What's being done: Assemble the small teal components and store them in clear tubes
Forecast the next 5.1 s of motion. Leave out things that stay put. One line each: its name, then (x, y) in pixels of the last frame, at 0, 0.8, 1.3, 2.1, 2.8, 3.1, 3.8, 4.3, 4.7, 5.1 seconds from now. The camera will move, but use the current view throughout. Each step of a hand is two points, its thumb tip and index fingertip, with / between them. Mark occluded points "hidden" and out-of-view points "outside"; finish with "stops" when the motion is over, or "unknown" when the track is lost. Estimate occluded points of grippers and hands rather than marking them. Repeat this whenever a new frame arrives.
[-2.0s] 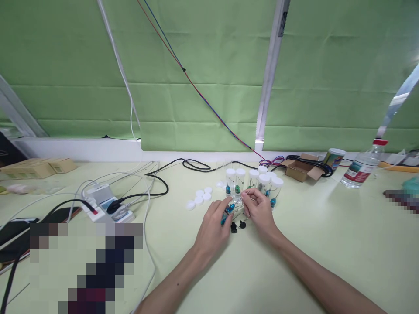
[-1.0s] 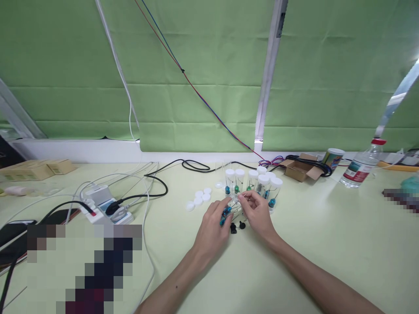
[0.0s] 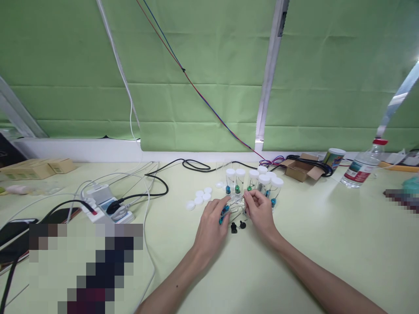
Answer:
right hand: (244, 191)/(247, 201) (243, 192)/(246, 203) (243, 192)/(246, 203) (239, 195)/(243, 205) (238, 195)/(242, 206) (238, 196)/(242, 207) (237, 196)/(238, 205) (239, 198)/(235, 203) (238, 200)/(236, 204) (237, 201)/(238, 205)

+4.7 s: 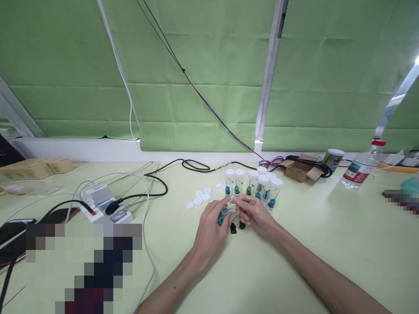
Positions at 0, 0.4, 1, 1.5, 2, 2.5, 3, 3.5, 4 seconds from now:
clear tube with teal component: (225, 210) (225, 210) (226, 210) (222, 208) (212, 202) stops
white round cap: (190, 206) (190, 206) (190, 206) (190, 206) (190, 206) (190, 206) (190, 199) (190, 192) (190, 184)
left hand: (227, 215)/(233, 199) (228, 215)/(233, 200) (228, 214)/(234, 202) (225, 211)/(228, 197) (217, 201)/(212, 191) (217, 204)/(210, 190) (191, 215)/(195, 200) (188, 213)/(194, 210) (195, 188)/(192, 178)
right hand: (237, 200)/(236, 205) (237, 201)/(237, 206) (236, 203)/(239, 207) (241, 194)/(235, 200) (235, 199)/(236, 205) (235, 203)/(234, 208) (231, 209)/(231, 216) stops

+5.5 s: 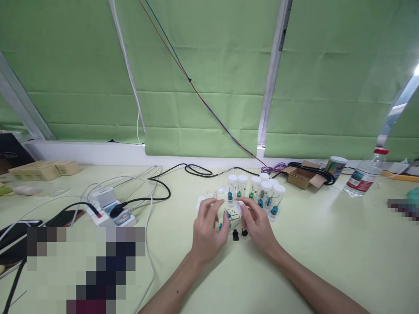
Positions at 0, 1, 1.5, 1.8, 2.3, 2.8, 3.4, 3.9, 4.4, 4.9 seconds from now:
clear tube with teal component: (222, 214) (227, 214) (230, 215) stops
left hand: (223, 213)/(225, 202) (227, 215)/(228, 198) (231, 220)/(237, 202) (231, 221)/(237, 202) stops

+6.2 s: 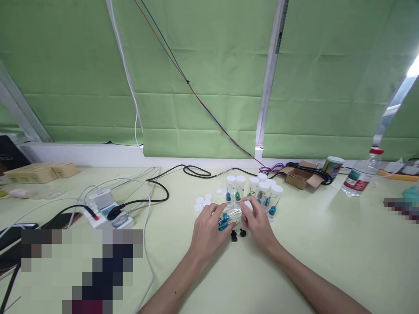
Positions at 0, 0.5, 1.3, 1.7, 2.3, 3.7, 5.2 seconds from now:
clear tube with teal component: (232, 215) (233, 217) (235, 220) (235, 221) stops
left hand: (231, 221)/(229, 206) (236, 223)/(234, 211) (239, 226)/(237, 215) (239, 227)/(237, 215) (240, 227)/(237, 216) (241, 229)/(238, 218) (243, 226)/(239, 219)
right hand: (242, 203)/(240, 206) (244, 202)/(242, 204) (241, 205)/(242, 210) (241, 205)/(244, 212) (243, 205)/(246, 214) (247, 205)/(248, 215) (245, 205)/(245, 199)

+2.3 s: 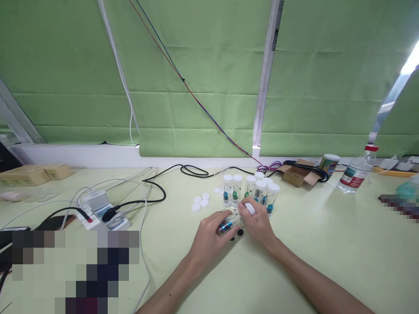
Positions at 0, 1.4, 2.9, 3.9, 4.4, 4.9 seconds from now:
white round cap: (249, 208) (252, 209) (251, 208) (246, 201) stops
right hand: (239, 204)/(243, 213) (244, 204)/(245, 214) (242, 204)/(241, 199) (238, 206)/(238, 196) stops

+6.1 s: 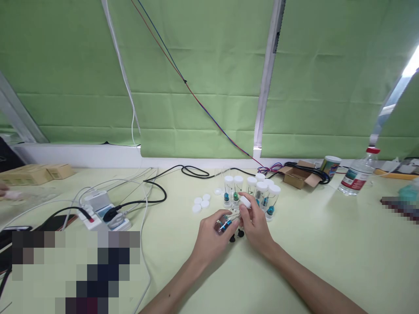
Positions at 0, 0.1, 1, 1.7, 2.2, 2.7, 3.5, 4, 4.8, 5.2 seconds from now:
clear tube with teal component: (230, 220) (230, 220) (232, 219) (219, 206) (210, 204) (207, 205) (205, 209) (207, 215) stops
white round cap: (245, 202) (245, 202) (247, 200) (227, 188) (213, 186) (207, 189) (204, 193) (201, 195) stops
left hand: (237, 221)/(234, 216) (237, 222)/(234, 216) (236, 222)/(235, 215) (224, 210)/(221, 205) (217, 205)/(211, 204) (215, 206)/(210, 206) (209, 203)/(201, 186) (207, 202)/(203, 190) (207, 201)/(203, 190) (206, 200)/(196, 190)
right hand: (241, 205)/(237, 196) (241, 205)/(238, 195) (243, 202)/(240, 201) (240, 204)/(235, 196) (236, 209)/(230, 218) (235, 210)/(230, 222) (234, 211)/(231, 224) stops

